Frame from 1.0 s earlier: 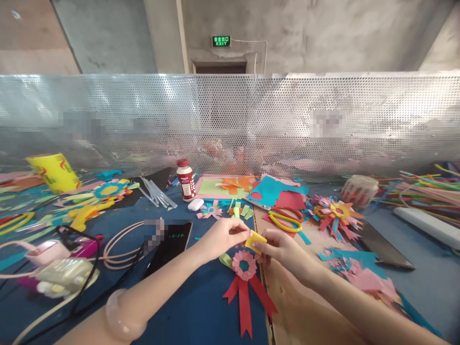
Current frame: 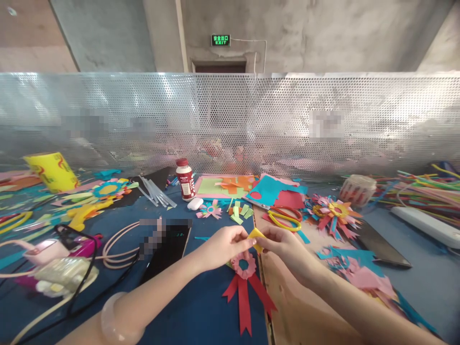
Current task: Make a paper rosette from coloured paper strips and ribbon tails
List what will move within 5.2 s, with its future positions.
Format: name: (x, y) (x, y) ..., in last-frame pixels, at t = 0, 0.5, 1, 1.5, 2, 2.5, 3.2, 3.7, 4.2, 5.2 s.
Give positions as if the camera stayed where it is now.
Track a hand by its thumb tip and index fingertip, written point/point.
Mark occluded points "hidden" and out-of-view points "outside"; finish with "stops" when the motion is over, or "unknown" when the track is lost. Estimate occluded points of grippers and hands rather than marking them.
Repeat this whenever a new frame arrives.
small yellow paper piece: (256, 238) (240, 218) (245, 230) (248, 242) (246, 238) (249, 239) (247, 232) (247, 225) (246, 224) (290, 232)
scissors with yellow and red handles: (282, 218) (282, 218) (282, 218) (282, 218) (282, 218) (282, 218) (282, 218) (282, 218) (276, 216) (271, 219)
left hand: (256, 241)/(252, 249) (239, 221)/(233, 230) (245, 233)/(242, 240) (247, 239)/(240, 247) (246, 239)/(239, 247) (249, 239)/(244, 249) (246, 236)/(239, 244) (238, 226)/(236, 228) (237, 226)/(234, 228) (286, 236)/(275, 233)
right hand: (255, 237)/(253, 243) (271, 214)/(275, 216) (244, 234)/(245, 237) (244, 231)/(246, 237) (247, 237)/(251, 242) (253, 236)/(257, 243) (248, 242)/(244, 224) (269, 219)/(263, 221) (277, 220)/(278, 216) unknown

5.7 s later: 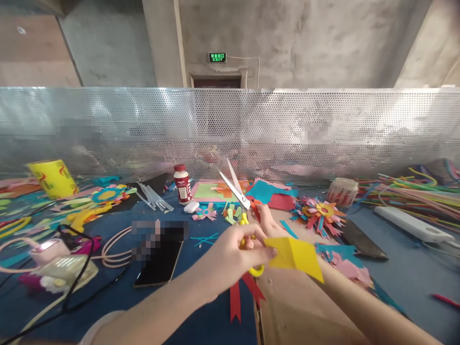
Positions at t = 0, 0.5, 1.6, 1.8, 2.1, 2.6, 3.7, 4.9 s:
small yellow paper piece: (293, 256) (265, 188) (253, 189) (256, 190) (257, 190) (258, 192) stops
scissors with yellow and red handles: (246, 211) (294, 203) (262, 229) (263, 230) stops
left hand: (280, 255)/(272, 259) (253, 190)/(249, 192) (244, 193)/(239, 192) (246, 195)/(241, 193) (246, 197)/(242, 194) stops
right hand: (250, 229)/(249, 207) (277, 212)/(278, 202) (255, 245)/(249, 234) (256, 245)/(249, 235) (255, 244)/(249, 235) stops

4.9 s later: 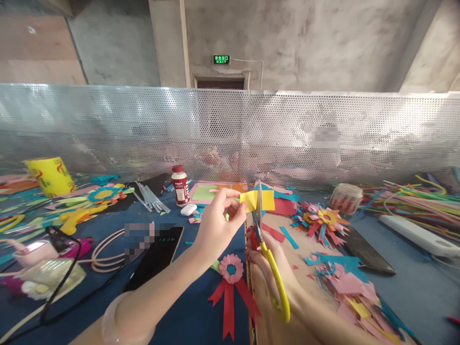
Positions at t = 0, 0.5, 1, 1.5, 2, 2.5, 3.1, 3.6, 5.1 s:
small yellow paper piece: (257, 200) (257, 200) (257, 201) (257, 201) (251, 199) (233, 197) (228, 199) (252, 222) (249, 231)
scissors with yellow and red handles: (262, 244) (263, 244) (263, 245) (263, 245) (262, 244) (255, 240) (277, 221) (284, 242) (300, 242)
left hand: (245, 206)/(242, 200) (246, 206)/(243, 199) (246, 206)/(244, 199) (246, 206)/(244, 198) (245, 205)/(242, 198) (233, 199)/(230, 195) (227, 200)/(225, 202) (251, 221)/(250, 222) (251, 230)/(253, 224)
right hand: (250, 251)/(247, 245) (251, 252)/(249, 246) (253, 252)/(252, 252) (255, 255)/(254, 254) (251, 250)/(254, 258) (247, 243)/(251, 256) (274, 224)/(280, 232) (268, 216)/(266, 219) (254, 231)/(251, 234)

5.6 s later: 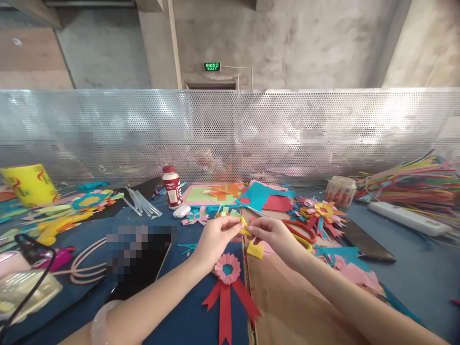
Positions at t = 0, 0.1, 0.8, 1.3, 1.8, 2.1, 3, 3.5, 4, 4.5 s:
left hand: (245, 225)/(247, 221) (245, 225)/(247, 221) (245, 225)/(248, 221) (243, 222)/(247, 219) (246, 227)/(248, 228) (250, 231)/(250, 230) (250, 230)/(252, 229) (245, 227)/(246, 227) stops
right hand: (248, 227)/(246, 233) (248, 227)/(247, 233) (247, 229)/(247, 231) (248, 227)/(247, 232) (248, 225)/(246, 228) (249, 223)/(249, 229) (249, 223)/(248, 229) (246, 228)/(248, 233) (247, 228)/(246, 239) (247, 229)/(250, 241)

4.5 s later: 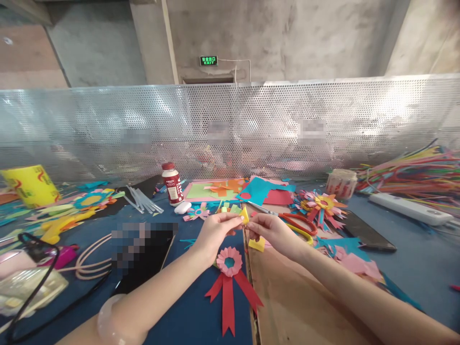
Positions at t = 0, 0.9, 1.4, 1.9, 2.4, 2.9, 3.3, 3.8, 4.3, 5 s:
small yellow paper piece: (245, 217) (251, 222) (248, 217) (245, 212) (244, 211) (250, 222) (254, 238) (250, 221) (243, 217) (256, 236)
scissors with yellow and red handles: (298, 226) (298, 226) (298, 226) (298, 226) (298, 226) (298, 226) (298, 226) (283, 224) (287, 217) (265, 213)
left hand: (242, 217)/(245, 219) (251, 224)/(253, 225) (245, 221)/(249, 222) (239, 216)/(245, 212) (245, 215)/(248, 220) (250, 227)/(250, 231) (255, 230)/(259, 240) (247, 221)/(247, 221) (242, 217)/(242, 219) (257, 234)/(256, 233)
right hand: (247, 223)/(250, 235) (252, 215)/(253, 226) (260, 206)/(253, 215) (251, 214)/(255, 229) (250, 215)/(252, 228) (253, 215)/(253, 222) (258, 225)/(256, 232) (279, 215)/(281, 216) (283, 210)/(286, 210) (254, 223)/(264, 217)

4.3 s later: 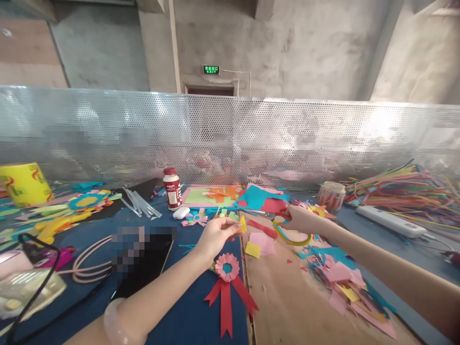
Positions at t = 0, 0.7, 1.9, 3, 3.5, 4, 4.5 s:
small yellow paper piece: (243, 224) (255, 243) (284, 241) (264, 193) stops
scissors with yellow and red handles: (282, 225) (265, 222) (288, 204) (278, 238) stops
left hand: (243, 224)/(242, 227) (256, 241)/(255, 240) (282, 237)/(280, 235) (263, 194)/(262, 198) stops
right hand: (279, 218)/(282, 219) (254, 231)/(263, 225) (284, 220)/(288, 207) (265, 244)/(267, 249) (267, 246)/(269, 250) (266, 244)/(267, 249) (265, 241)/(267, 250)

